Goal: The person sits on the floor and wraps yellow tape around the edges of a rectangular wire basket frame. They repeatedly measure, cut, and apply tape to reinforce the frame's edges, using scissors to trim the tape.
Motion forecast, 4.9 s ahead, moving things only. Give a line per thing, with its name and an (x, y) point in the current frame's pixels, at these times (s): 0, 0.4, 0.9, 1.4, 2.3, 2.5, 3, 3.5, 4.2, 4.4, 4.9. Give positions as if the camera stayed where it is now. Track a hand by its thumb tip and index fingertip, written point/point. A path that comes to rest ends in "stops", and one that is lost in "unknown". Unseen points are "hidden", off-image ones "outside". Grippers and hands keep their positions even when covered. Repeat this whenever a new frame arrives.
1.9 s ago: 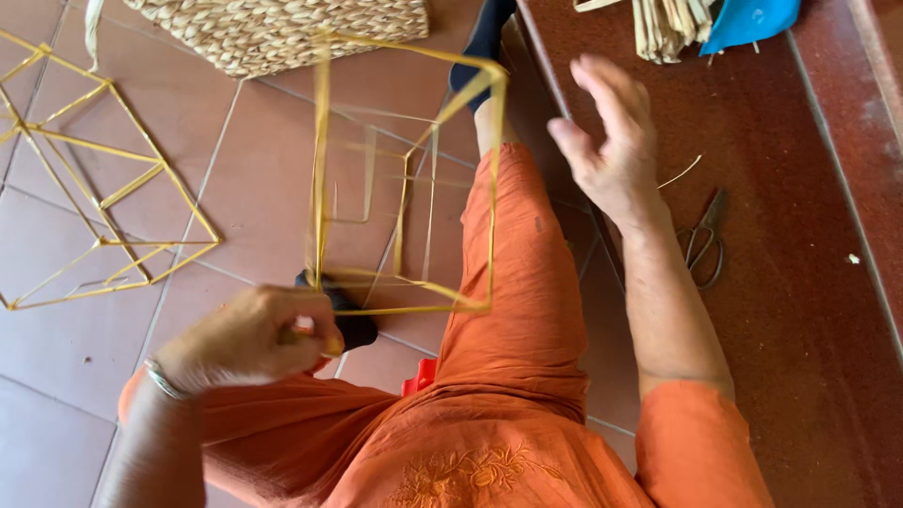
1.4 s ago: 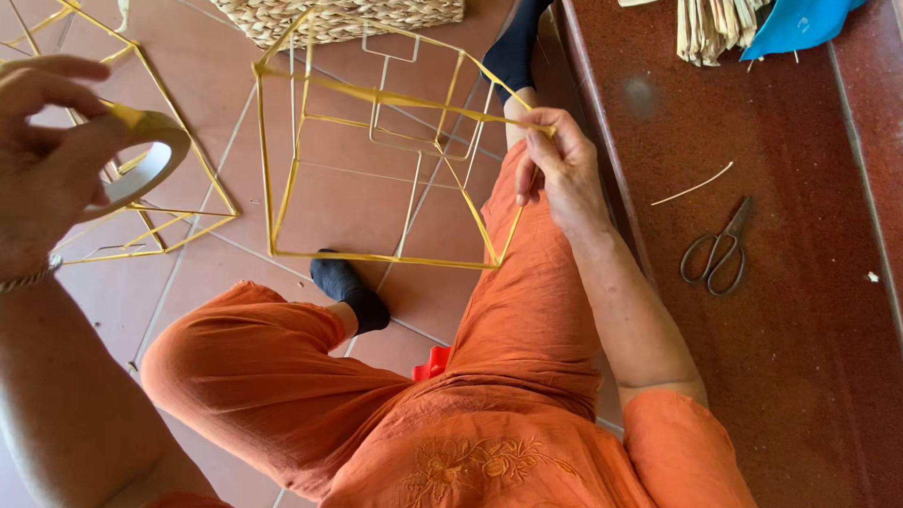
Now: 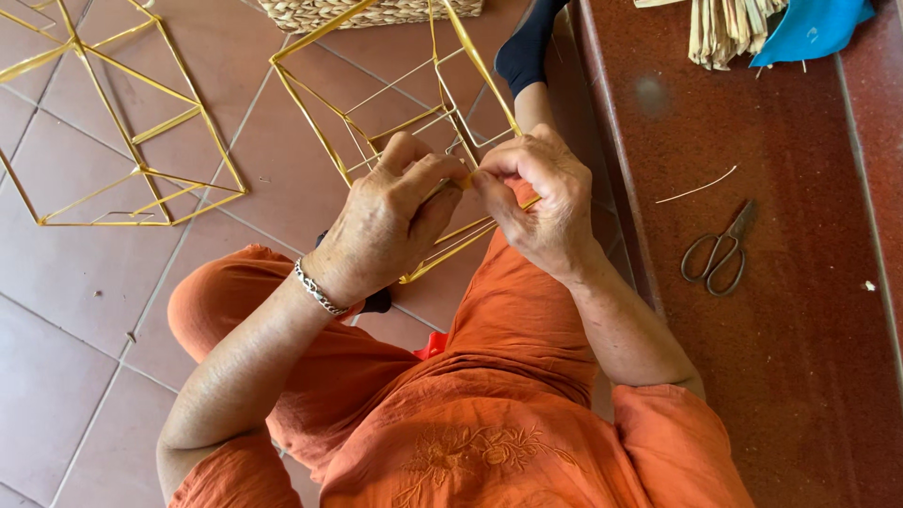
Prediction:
yellow rectangular wire basket frame: (406, 134) (409, 129) (411, 130) (410, 128) (417, 129) (416, 125) (419, 117) (415, 113) (410, 146) (394, 151) (394, 149)
roll of yellow tape: hidden (427, 192) (412, 171) (378, 178) hidden hidden (282, 216) (307, 222) (343, 231) (332, 238) (324, 230)
left hand: (452, 197)/(456, 162) (401, 203)/(396, 131) (396, 141)/(399, 114) (379, 132)/(380, 121) (356, 167)/(320, 168) (353, 169)/(347, 143) (365, 158)/(360, 149) (372, 156)/(369, 151) (363, 173)/(361, 172) (341, 182)/(339, 187) (333, 199)/(278, 131)
right hand: (476, 170)/(485, 174) (468, 122)/(487, 131) (463, 109)/(478, 115) (466, 104)/(475, 108) (475, 91)/(486, 99) (472, 90)/(483, 86) (462, 95)/(473, 97) (468, 84)/(449, 72) (681, 197)/(681, 196) (695, 267)/(709, 263) (700, 270)/(728, 251)

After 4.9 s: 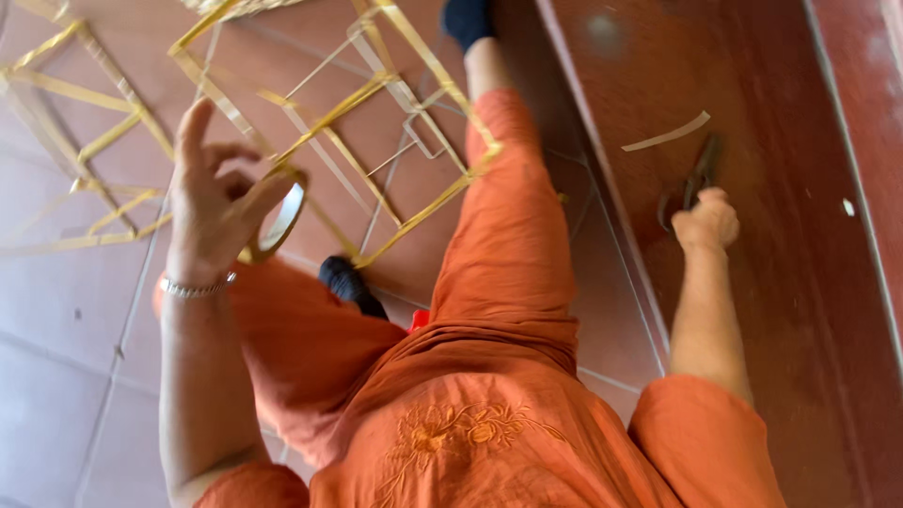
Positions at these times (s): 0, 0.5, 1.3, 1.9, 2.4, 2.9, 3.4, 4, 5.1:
yellow rectangular wire basket frame: (339, 120) (369, 78) (341, 61) (348, 56) (352, 56) (359, 55) (363, 55) (362, 54) (354, 81)
roll of yellow tape: (278, 214) (283, 194) (290, 159) (313, 166) (314, 173) (313, 169) (316, 171) (322, 175) (286, 227)
dark metal scissors: (694, 186) (654, 117) (315, 178) (295, 170) (310, 174) (304, 176) (299, 175) (308, 177) (707, 155)
left hand: (282, 181)/(210, 114) (297, 130)/(293, 114) (296, 134)/(285, 128) (309, 132)/(304, 131) (302, 126)/(303, 127) (303, 128)/(301, 128) (302, 127)/(305, 128) (305, 126)/(305, 131) (280, 189)/(283, 194)
right hand: (679, 212)/(706, 189) (711, 118)/(648, 116) (335, 148)/(371, 201) (317, 141)/(357, 174) (317, 161)/(330, 154) (303, 152)/(326, 164) (307, 121)/(354, 171) (310, 148)/(352, 181) (680, 160)/(728, 134)

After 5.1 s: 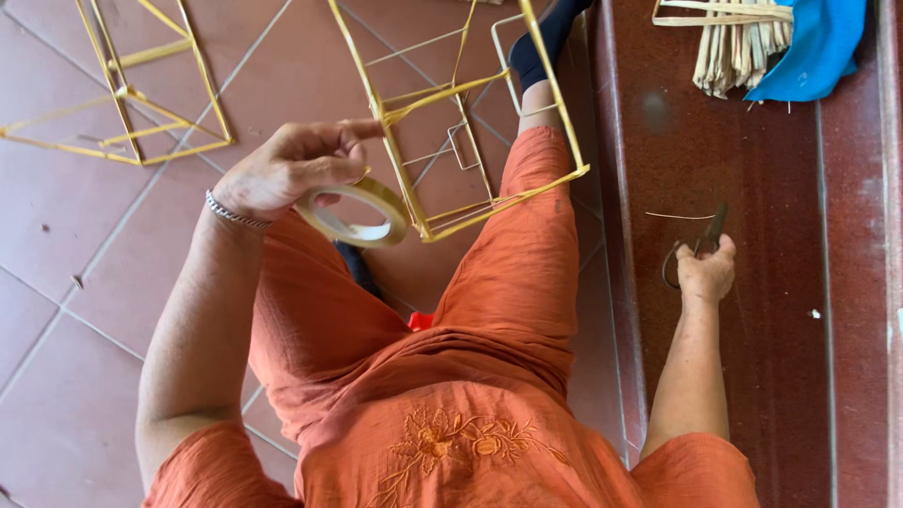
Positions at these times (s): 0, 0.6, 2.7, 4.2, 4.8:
yellow rectangular wire basket frame: (459, 102) (432, 124) (400, 149) (398, 115) (402, 120)
roll of yellow tape: (353, 210) (393, 273) hidden (428, 179) (403, 140)
left hand: (360, 174)/(360, 180) (392, 266)/(394, 264) unknown
right hand: (677, 243)/(721, 233) (587, 150)/(587, 146) (484, 201)/(480, 185) (477, 149)/(478, 152) (467, 90)/(470, 92)

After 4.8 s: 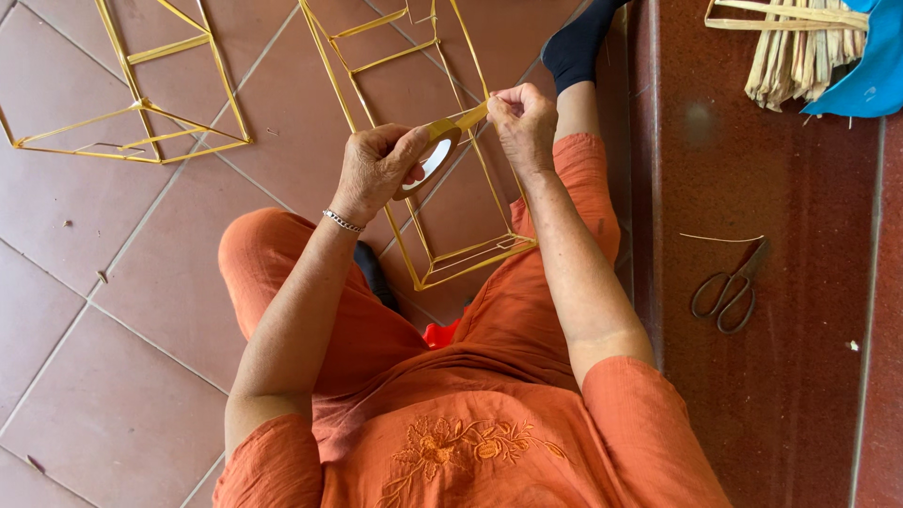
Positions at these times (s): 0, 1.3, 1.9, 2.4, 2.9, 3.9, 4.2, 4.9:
yellow rectangular wire basket frame: (423, 130) (421, 133) (425, 131) (421, 125) (416, 120) (433, 125) (404, 134) (412, 149)
roll of yellow tape: (423, 158) hidden (303, 181) (308, 182) (326, 180) (362, 177) (377, 156) (428, 152)
left hand: (420, 130)/(427, 142) (373, 147)/(340, 155) (379, 151)/(366, 147) (378, 150)/(375, 143) (370, 138)/(368, 139) (360, 158)/(361, 173) (357, 142)/(367, 168) (435, 137)/(426, 150)
right hand: (494, 97)/(497, 100) (490, 95)/(506, 99) (482, 104)/(488, 105) (452, 110)/(449, 111) (466, 112)/(475, 107) (372, 130)/(389, 132) (400, 100)/(408, 112) (487, 130)/(495, 127)

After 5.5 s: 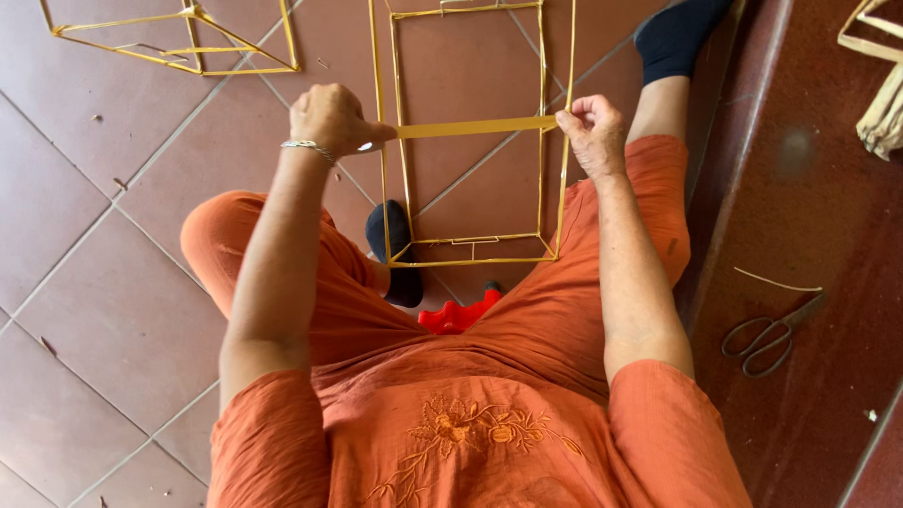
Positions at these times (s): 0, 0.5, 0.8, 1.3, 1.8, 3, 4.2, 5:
yellow rectangular wire basket frame: (473, 127) (472, 128) (471, 120) (473, 111) (472, 104) (476, 116) stops
roll of yellow tape: (364, 144) (309, 142) (318, 142) (325, 124) (333, 130) hidden (368, 154) (369, 159)
left hand: (393, 135)/(356, 130) (399, 133)/(360, 125) (391, 129)/(386, 128) (399, 111)/(397, 103) (415, 105)/(401, 98) (408, 109)/(407, 105) (412, 114)/(411, 112) (397, 132)/(390, 100)
right hand: (559, 111)/(568, 107) (559, 111)/(574, 101) (553, 121)/(558, 118) (553, 91)/(541, 86) (499, 92)/(491, 90) (553, 110)/(560, 106) (431, 105)/(439, 107) (383, 112)/(394, 107)

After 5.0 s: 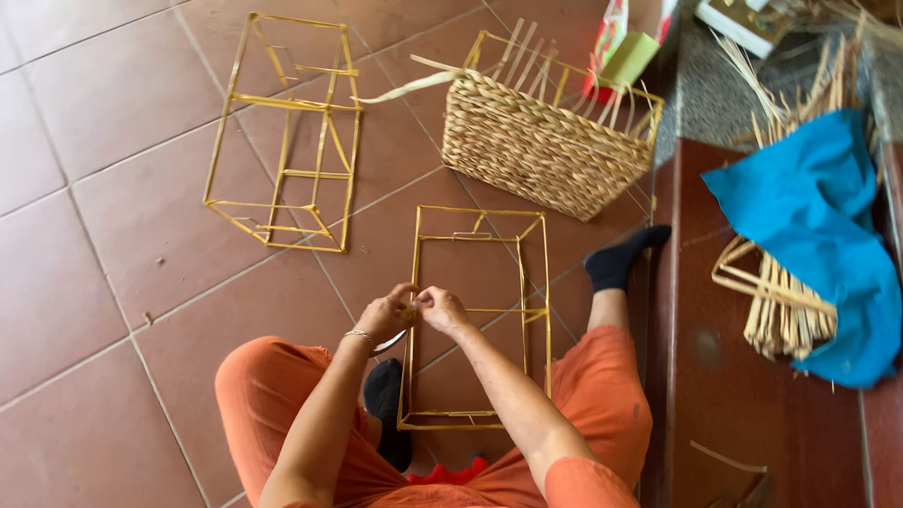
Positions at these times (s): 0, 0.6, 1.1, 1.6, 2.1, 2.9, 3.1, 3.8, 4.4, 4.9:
yellow rectangular wire basket frame: (476, 313) (472, 308) (489, 308) (497, 317) (503, 320) (503, 323) (501, 322) (501, 327) (502, 334) (498, 327)
roll of yellow tape: (388, 334) (401, 298) (523, 329) (470, 313) (387, 286) (392, 296) (393, 298) (427, 311) (455, 321) (446, 323)
left hand: (415, 316)/(413, 293) (389, 317)/(384, 299) (516, 311)/(507, 322) (495, 316)/(476, 303) (465, 308)/(430, 289) (465, 303)/(459, 302) (457, 303)/(452, 301) (462, 313)/(455, 310) (461, 315)/(461, 310) (453, 305)/(450, 303)
right hand: (407, 301)/(415, 299) (437, 286)/(443, 292) (534, 318)/(538, 324) (544, 329)/(561, 319) (550, 329)/(566, 324) (543, 335)/(553, 339) (553, 321)/(551, 329) (517, 320)/(521, 325) (558, 340)/(557, 334) (548, 306)/(549, 309)

